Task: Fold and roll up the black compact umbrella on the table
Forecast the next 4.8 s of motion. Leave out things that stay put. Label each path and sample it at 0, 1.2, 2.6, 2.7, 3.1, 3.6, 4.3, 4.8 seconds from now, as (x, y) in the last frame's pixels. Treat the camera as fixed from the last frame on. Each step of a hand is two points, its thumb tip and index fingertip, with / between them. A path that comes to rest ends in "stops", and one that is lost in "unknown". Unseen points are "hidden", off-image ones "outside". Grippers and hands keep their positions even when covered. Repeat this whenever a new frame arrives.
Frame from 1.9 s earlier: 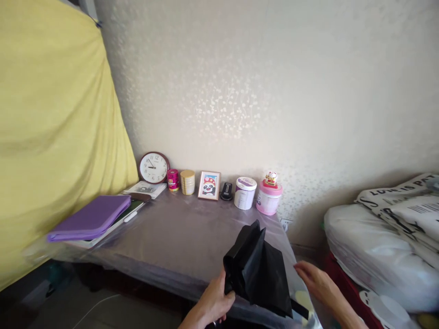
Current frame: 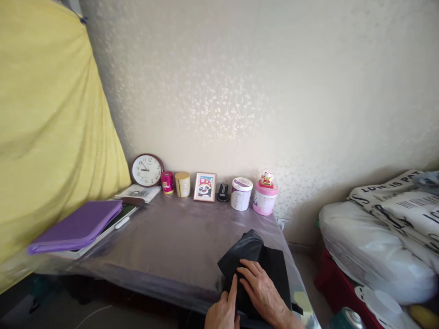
black compact umbrella: (255, 272) (255, 274) (249, 270) (249, 270) stops
left hand: (231, 321)/(234, 276) (235, 315)/(226, 277) (237, 314)/(224, 276) (236, 313)/(224, 277) (237, 314)/(229, 274) (235, 313)/(228, 272) (233, 313)/(224, 272) (233, 305)/(221, 272)
right hand: (245, 276)/(236, 269) (272, 242)/(266, 239) (236, 243)/(236, 240) (235, 245)/(235, 241) (233, 245)/(230, 244) (234, 268)/(228, 265) (251, 234)/(245, 231) (275, 266)/(271, 265)

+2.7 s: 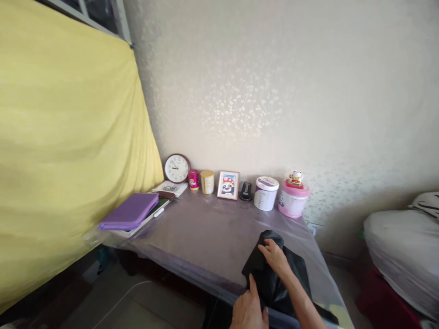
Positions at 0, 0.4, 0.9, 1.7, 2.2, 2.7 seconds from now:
left hand: (263, 313)/(250, 275) (264, 313)/(255, 272) (261, 312)/(254, 271) (259, 312)/(249, 270) (259, 305)/(246, 269) (259, 300)/(245, 268)
right hand: (260, 245)/(260, 242) (259, 245)/(255, 244) (260, 267)/(254, 264) (277, 237)/(271, 233) (306, 274)/(302, 273) (303, 271)/(301, 272)

